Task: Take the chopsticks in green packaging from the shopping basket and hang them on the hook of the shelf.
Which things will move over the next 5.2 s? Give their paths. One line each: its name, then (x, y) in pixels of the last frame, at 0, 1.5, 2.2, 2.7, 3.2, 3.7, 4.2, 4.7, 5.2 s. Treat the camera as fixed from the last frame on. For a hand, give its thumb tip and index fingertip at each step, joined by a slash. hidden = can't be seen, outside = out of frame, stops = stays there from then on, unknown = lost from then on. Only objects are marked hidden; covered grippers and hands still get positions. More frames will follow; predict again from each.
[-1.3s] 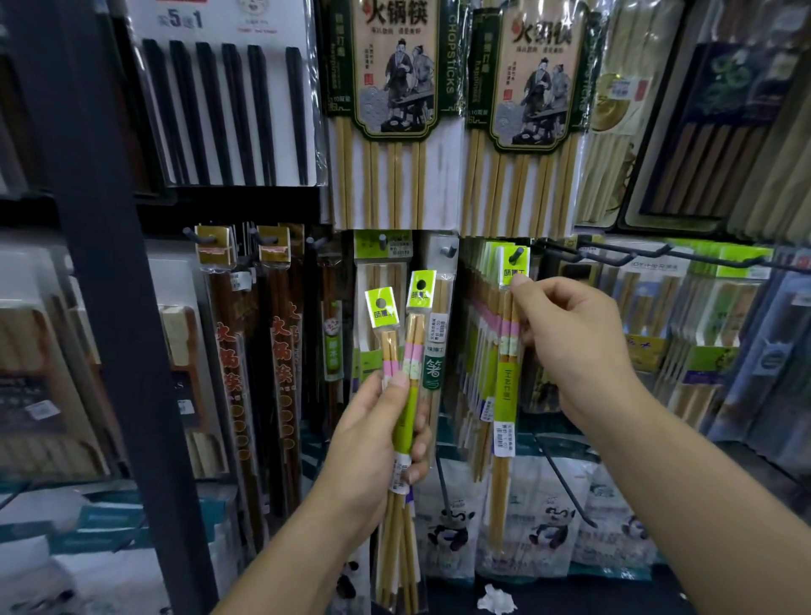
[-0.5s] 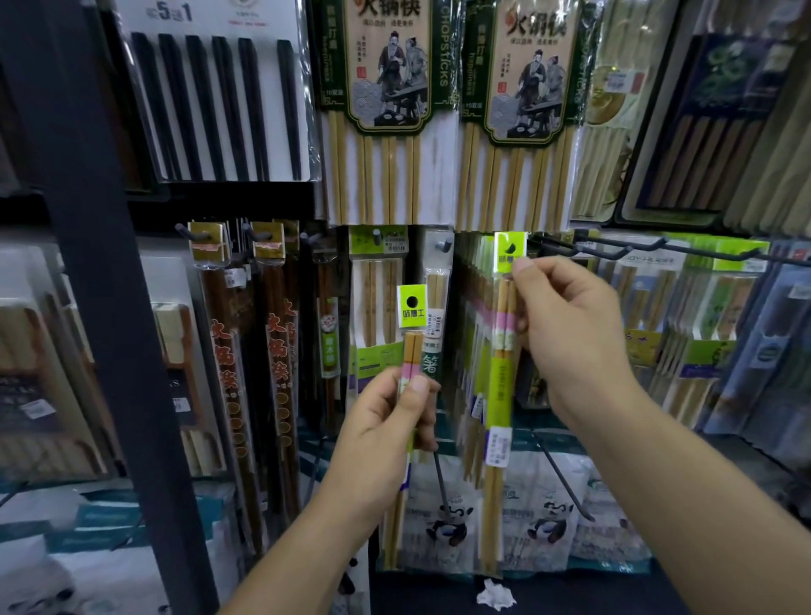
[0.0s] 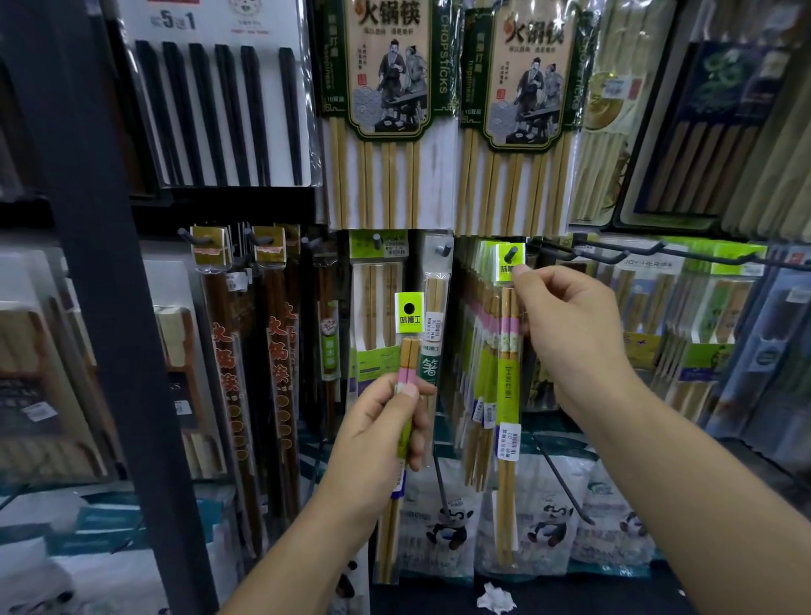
lime-tagged chopstick pack: (402, 435) (479, 363) (472, 345) (470, 346) (470, 346) hidden hidden hidden hidden
left hand: (411, 384)/(438, 395) (504, 323)/(467, 288) (495, 293)/(473, 275) (518, 355)/(467, 317) outside outside outside outside outside
right hand: (518, 262)/(505, 297) (510, 308)/(515, 315) (499, 314)/(466, 302) (522, 360)/(500, 348) outside outside outside outside outside

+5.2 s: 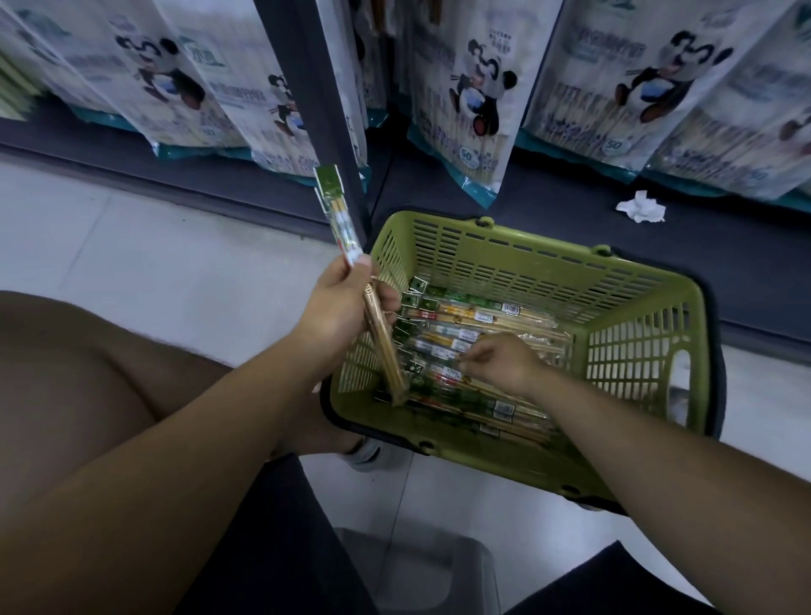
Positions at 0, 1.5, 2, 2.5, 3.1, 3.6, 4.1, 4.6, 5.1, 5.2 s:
bunch of green chopstick packs: (365, 285) (390, 310) (372, 306) (373, 306) (382, 315) (366, 312) (368, 304) (369, 306) (373, 303) (365, 302)
left hand: (363, 258)/(377, 273) (401, 279)/(409, 284) (377, 278)/(379, 289) (379, 278)/(380, 287) (410, 275)/(402, 280) (388, 274)/(376, 286) (395, 271)/(381, 283) (397, 273)/(384, 282) (398, 279)/(388, 282) (386, 276)/(375, 278)
right hand: (453, 366)/(457, 364) (412, 298)/(418, 303) (464, 421)/(471, 371) (471, 389)/(473, 385) (398, 320)/(396, 314) (470, 413)/(472, 391) (468, 423)/(471, 415) (462, 387)/(465, 394) (401, 312)/(394, 296) (441, 309)/(433, 301)

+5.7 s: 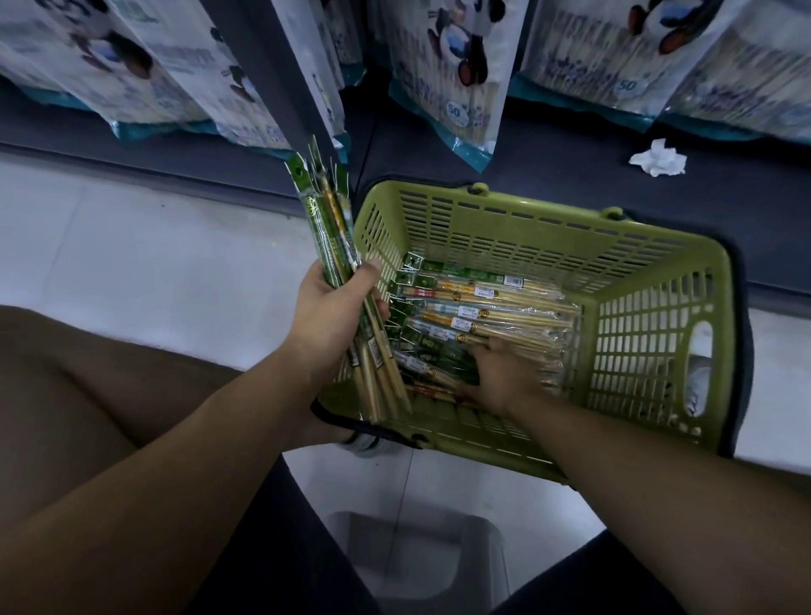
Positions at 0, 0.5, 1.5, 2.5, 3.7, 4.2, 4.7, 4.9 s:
bunch of green chopstick packs: (351, 285) (354, 280) (442, 233) hidden hidden hidden hidden hidden
left hand: (375, 259)/(363, 266) (377, 259)/(365, 265) (480, 186)/(458, 178) unknown
right hand: (454, 389)/(466, 345) (464, 379)/(467, 369) (457, 262)/(463, 204) unknown

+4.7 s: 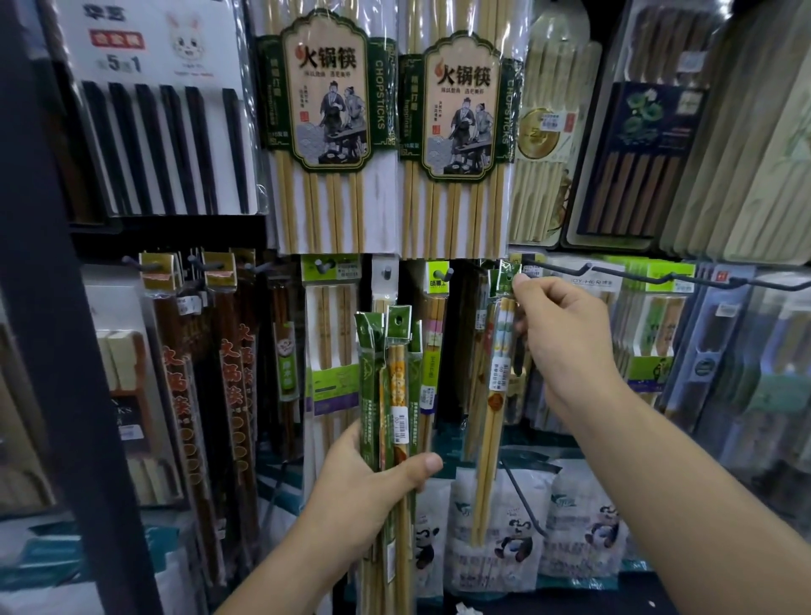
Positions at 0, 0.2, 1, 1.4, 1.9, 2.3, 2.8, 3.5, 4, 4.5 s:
green chopstick pack with blue band: (495, 399) (497, 399) (492, 377) hidden hidden hidden hidden hidden hidden hidden
green chopstick pack: hidden hidden (434, 460) (496, 415) (496, 386) (489, 376) hidden hidden hidden hidden
green chopstick pack with orange band: (400, 454) (399, 453) (401, 449) (400, 446) (402, 452) (422, 462) (499, 407) (499, 375) hidden hidden
green chopstick pack with blue band: hidden hidden hidden hidden hidden hidden (395, 464) (407, 465) (452, 436) (496, 406)
left hand: (439, 458)/(404, 426) (440, 459)/(403, 431) (442, 453)/(415, 426) (435, 447)/(407, 438) (435, 446)/(407, 437) (458, 460)/(421, 445) (408, 435)/(404, 449) (422, 443)/(406, 433) (421, 439)/(410, 432) (406, 418)/(407, 445)
right hand: (520, 275)/(506, 303) (517, 279)/(504, 310) (452, 343)/(446, 358) (516, 280)/(505, 312) (517, 295)/(521, 335) (426, 344)/(431, 371) (516, 283)/(499, 313) (499, 311)/(500, 338) (484, 306)/(470, 332) (517, 279)/(509, 318)

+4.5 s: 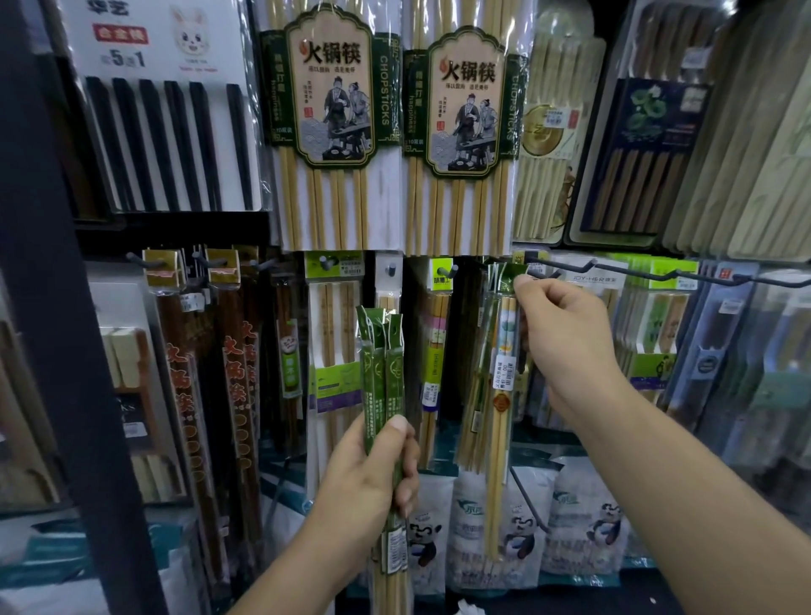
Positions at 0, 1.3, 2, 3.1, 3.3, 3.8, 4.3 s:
green chopstick pack with blue band: (501, 403) (497, 381) hidden hidden hidden hidden hidden
green chopstick pack: hidden (437, 447) (498, 404) hidden hidden hidden hidden
green chopstick pack: hidden hidden hidden (491, 398) (491, 394) (491, 383) (495, 377)
green chopstick pack with red band: hidden hidden hidden (392, 456) (397, 457) (404, 460) (419, 456)
left hand: (411, 415)/(411, 442) (420, 423)/(417, 418) (417, 429)/(414, 425) (406, 418)/(423, 421) (414, 424)/(426, 420) (413, 429)/(420, 435) (426, 438)/(423, 424)
right hand: (521, 276)/(513, 315) (468, 326)/(457, 343) (521, 282)/(519, 317) (530, 273)/(524, 304) (529, 272)/(525, 309) (519, 293)/(517, 318) (441, 359)/(431, 371)

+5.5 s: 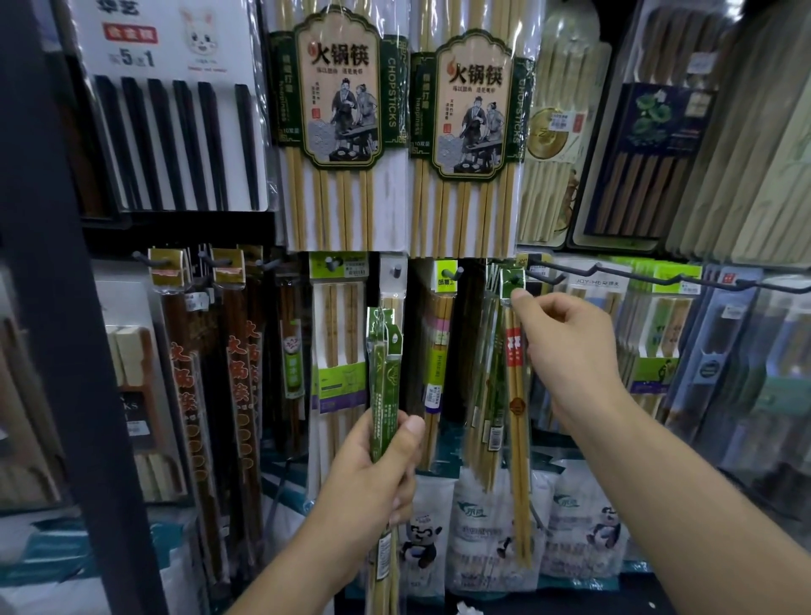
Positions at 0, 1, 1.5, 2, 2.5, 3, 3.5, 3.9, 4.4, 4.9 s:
bunch of green chopstick packs: (384, 457) (404, 452) (406, 455) (401, 453) (398, 458) (396, 456) (397, 455) (406, 468) (404, 456) (409, 457)
green chopstick pack with red band: (517, 408) (492, 375) (492, 375) (492, 375) hidden hidden hidden hidden hidden hidden
green chopstick pack: hidden (411, 449) (415, 455) (430, 454) (498, 413) (491, 401) (502, 379) (489, 374) hidden hidden
green chopstick pack with blue band: hidden hidden hidden hidden (406, 458) (404, 456) (409, 459) (435, 452) (497, 396) (495, 383)
left hand: (420, 426)/(417, 432) (429, 431)/(430, 407) (411, 421)/(421, 394) (416, 423)/(418, 407) (413, 425)/(429, 418) (414, 425)/(431, 418) (425, 432)/(436, 411) (431, 422)/(447, 409) (410, 426)/(436, 427) (426, 429)/(434, 422)
right hand: (521, 286)/(516, 326) (426, 356)/(430, 366) (429, 359)/(436, 364) (468, 331)/(460, 345) (522, 282)/(515, 313) (523, 282)/(516, 312) (510, 304)/(512, 318) (466, 329)/(457, 343) (527, 277)/(520, 304) (516, 307)/(510, 322)

